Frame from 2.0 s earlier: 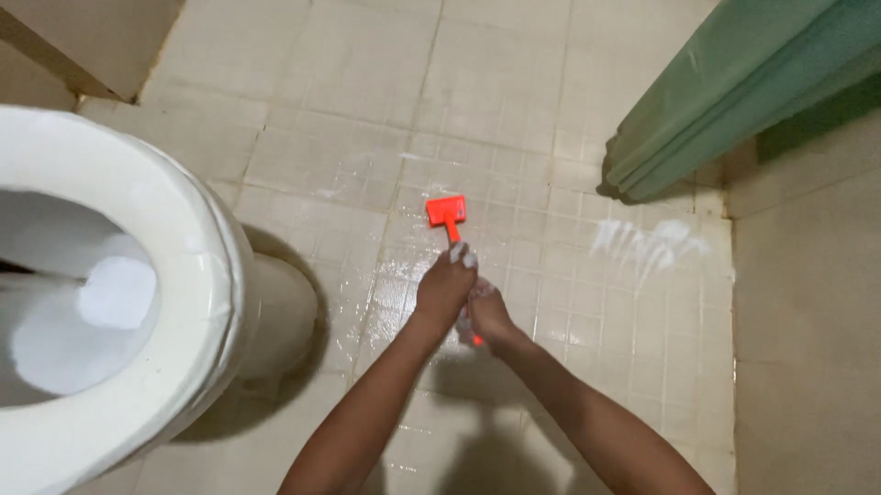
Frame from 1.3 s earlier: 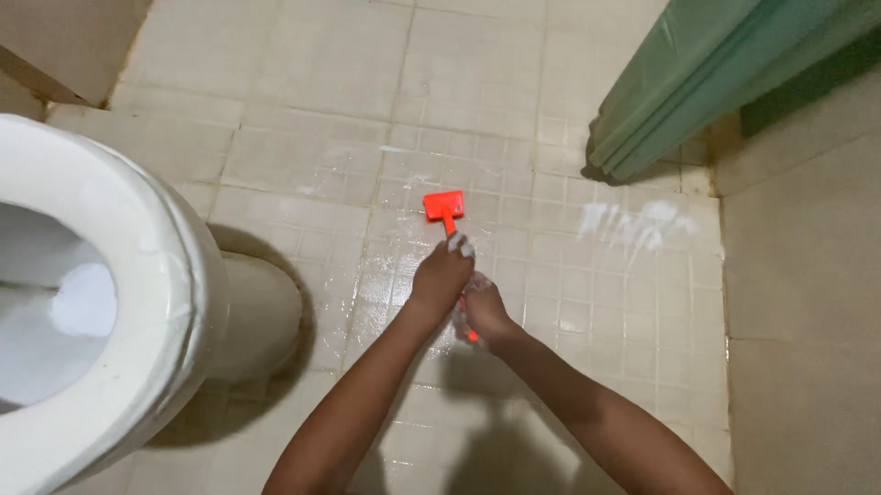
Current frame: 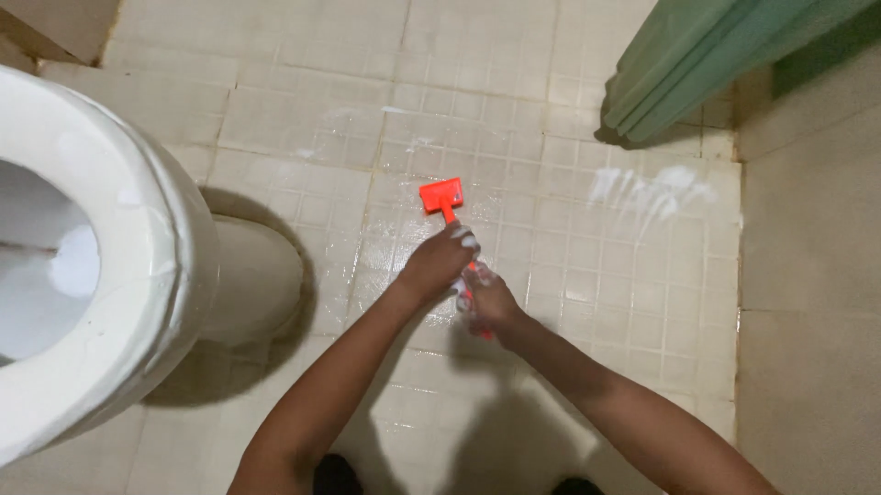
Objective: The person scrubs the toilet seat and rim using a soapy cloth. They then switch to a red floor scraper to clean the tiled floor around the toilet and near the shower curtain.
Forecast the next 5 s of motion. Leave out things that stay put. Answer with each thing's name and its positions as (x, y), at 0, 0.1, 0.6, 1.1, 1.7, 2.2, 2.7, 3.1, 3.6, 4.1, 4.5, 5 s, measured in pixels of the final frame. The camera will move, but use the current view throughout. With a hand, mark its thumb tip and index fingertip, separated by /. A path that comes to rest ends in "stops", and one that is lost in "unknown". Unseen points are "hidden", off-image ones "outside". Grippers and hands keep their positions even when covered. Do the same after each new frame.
red floor scraper: (450, 219) (456, 238) (438, 209) (426, 205) (422, 182) (486, 168) (472, 185) (425, 168) (497, 176) (500, 207) (520, 169) (542, 176)
left hand: (461, 271)/(470, 259) (466, 285)/(477, 275) (459, 252)/(465, 248) (446, 256)/(458, 246) (444, 231)/(447, 225) (490, 220)/(499, 210) (491, 238)/(492, 231) (441, 224)/(450, 210) (505, 232)/(514, 222) (512, 270)/(526, 249) (517, 228)/(533, 205) (539, 234)/(554, 212)
right hand: (467, 270)/(464, 279) (476, 289)/(474, 292) (457, 267)/(455, 284) (445, 260)/(443, 269) (440, 240)/(436, 247) (491, 222)/(482, 229) (492, 241)/(485, 258) (443, 229)/(435, 233) (510, 230)/(497, 248) (523, 266)/(517, 290) (518, 221)/(509, 231) (541, 227)/(526, 235)

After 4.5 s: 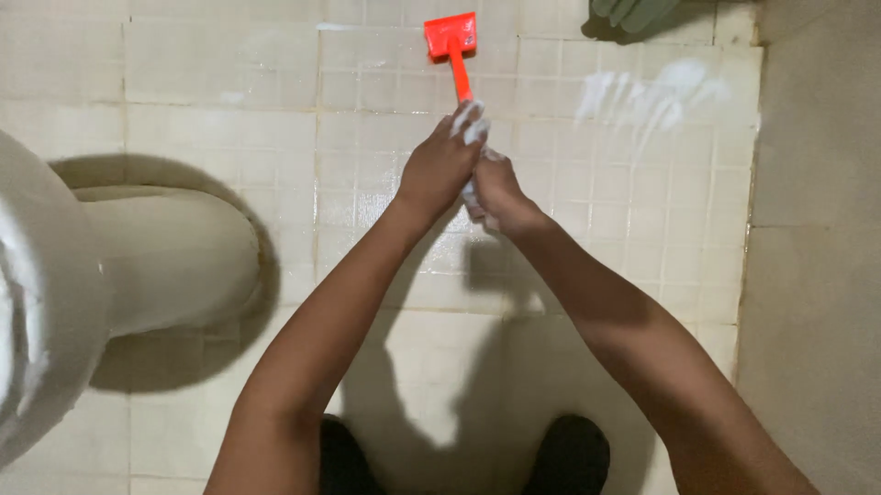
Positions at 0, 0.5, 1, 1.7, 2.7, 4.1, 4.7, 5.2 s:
red floor scraper: (463, 85) (489, 91) (471, 117) (448, 127) (441, 119) (415, 141) (392, 156) (379, 144)
left hand: (468, 157)/(482, 128) (493, 160)/(506, 133) (483, 188)/(498, 161) (469, 192)/(479, 172) (462, 181)/(471, 163) (445, 201)/(454, 179) (435, 213)/(440, 205) (422, 206)/(429, 194)
right hand: (469, 149)/(461, 161) (495, 152)/(481, 164) (495, 177)/(486, 199) (475, 189)/(468, 208) (469, 186)/(462, 206) (454, 196)/(457, 228) (433, 206)/(438, 240) (426, 203)/(425, 235)

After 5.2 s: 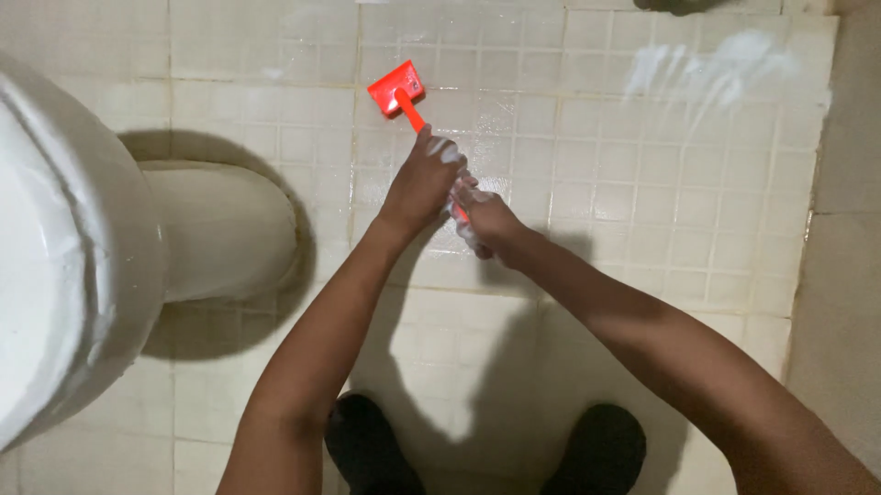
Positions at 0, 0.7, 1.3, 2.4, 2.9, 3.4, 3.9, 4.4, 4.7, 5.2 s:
red floor scraper: (417, 122) (408, 124) (414, 114) (419, 114) (433, 122) (382, 65) (379, 62) (386, 70) (391, 44) (392, 30)
left hand: (458, 188)/(465, 176) (440, 185)/(447, 160) (448, 176)/(456, 172) (450, 169)/(453, 149) (463, 176)/(464, 158) (409, 128)/(414, 106) (411, 116)/(412, 92) (414, 130)/(416, 101) (420, 103)/(423, 76) (417, 91)/(421, 64)
right hand: (462, 184)/(460, 217) (444, 186)/(449, 215) (449, 176)/(448, 206) (461, 184)/(455, 208) (474, 198)/(474, 221) (415, 128)/(417, 160) (417, 124)/(413, 155) (424, 135)/(421, 164) (429, 120)/(423, 151) (424, 100)/(420, 133)

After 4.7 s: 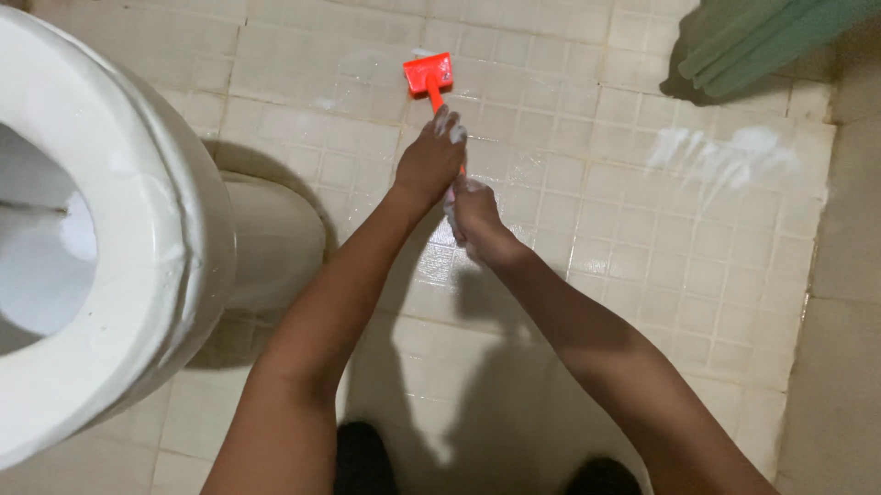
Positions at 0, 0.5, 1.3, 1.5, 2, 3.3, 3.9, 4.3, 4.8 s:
red floor scraper: (436, 102) (440, 91) (415, 104) (428, 133) (420, 103) (402, 137) (400, 169) (409, 192) (375, 183)
left hand: (453, 156)/(459, 133) (453, 146)/(459, 122) (439, 165)/(443, 132) (458, 198)/(459, 160) (444, 165)/(449, 134) (436, 191)/(432, 171) (441, 225)/(433, 206) (452, 245)/(446, 227) (437, 236)/(415, 219)
right hand: (460, 174)/(450, 200) (460, 156)/(451, 184) (451, 166)/(446, 189) (467, 195)/(459, 221) (460, 175)/(450, 200) (444, 202)/(443, 232) (446, 231)/(451, 264) (459, 249)/(463, 280) (427, 241)/(435, 274)

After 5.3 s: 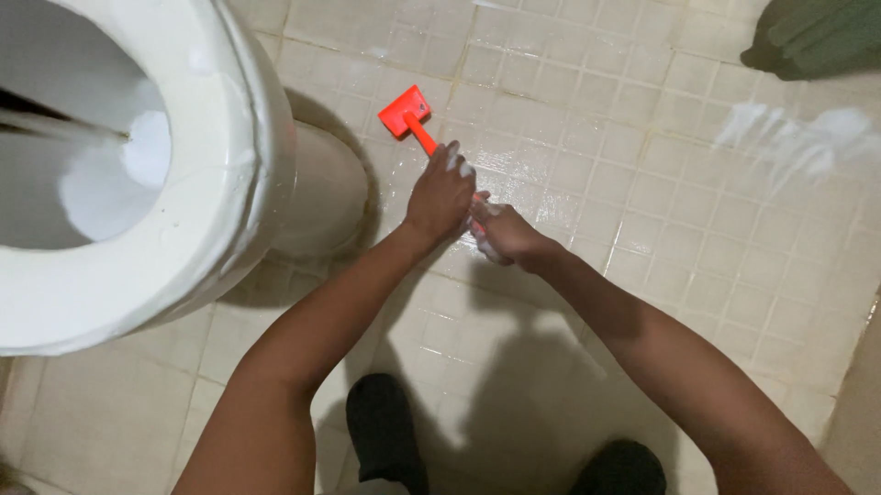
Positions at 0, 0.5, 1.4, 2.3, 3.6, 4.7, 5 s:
red floor scraper: (428, 144) (419, 191) (400, 155) (419, 189) (470, 170) (476, 142) (481, 165)
left hand: (484, 194)/(463, 176) (464, 250)/(459, 228) (445, 204)/(445, 200) (465, 256)/(464, 211) (496, 237)/(504, 196) (493, 206)/(505, 172) (501, 231)/(513, 194)
right hand: (474, 199)/(478, 232) (467, 237)/(473, 266) (449, 210)/(457, 242) (463, 251)/(467, 277) (498, 246)/(500, 271) (499, 221)/(497, 248) (507, 241)/(505, 268)

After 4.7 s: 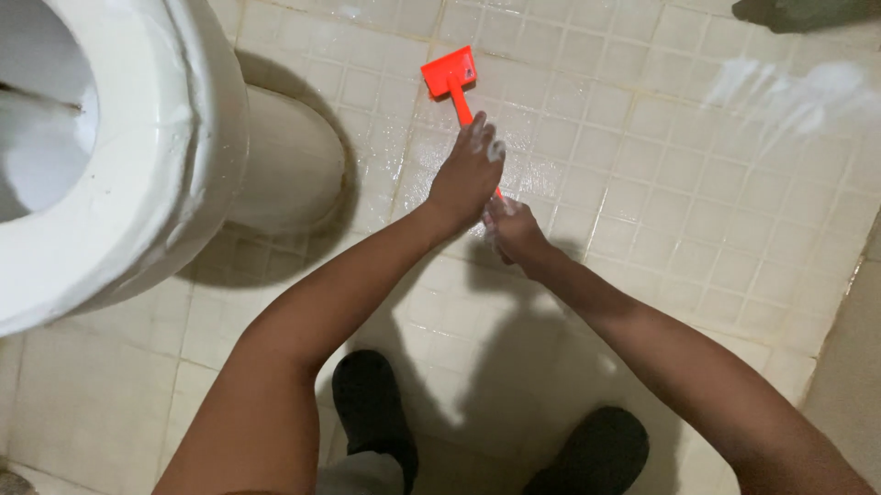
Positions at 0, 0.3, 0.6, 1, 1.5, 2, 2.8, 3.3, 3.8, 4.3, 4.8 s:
red floor scraper: (464, 113) (471, 137) (467, 140) (462, 122) (466, 99) (466, 124) (481, 112) (491, 130) (504, 158) (505, 119) (515, 66)
left hand: (483, 180)/(495, 143) (493, 206)/(504, 166) (496, 211)/(499, 169) (493, 194)/(492, 153) (482, 172)/(491, 129) (481, 199)/(492, 153) (493, 182)/(506, 143) (501, 201)/(517, 164) (516, 225)/(529, 186) (514, 184)/(525, 147) (522, 131)/(533, 99)
right hand: (491, 196)/(489, 223) (499, 216)/(498, 243) (488, 221)/(491, 250) (491, 207)/(491, 236) (490, 188)/(490, 213) (491, 212)/(487, 236) (500, 198)/(497, 225) (506, 221)/(504, 246) (516, 243)/(509, 270) (519, 197)/(516, 227) (522, 156)/(516, 178)

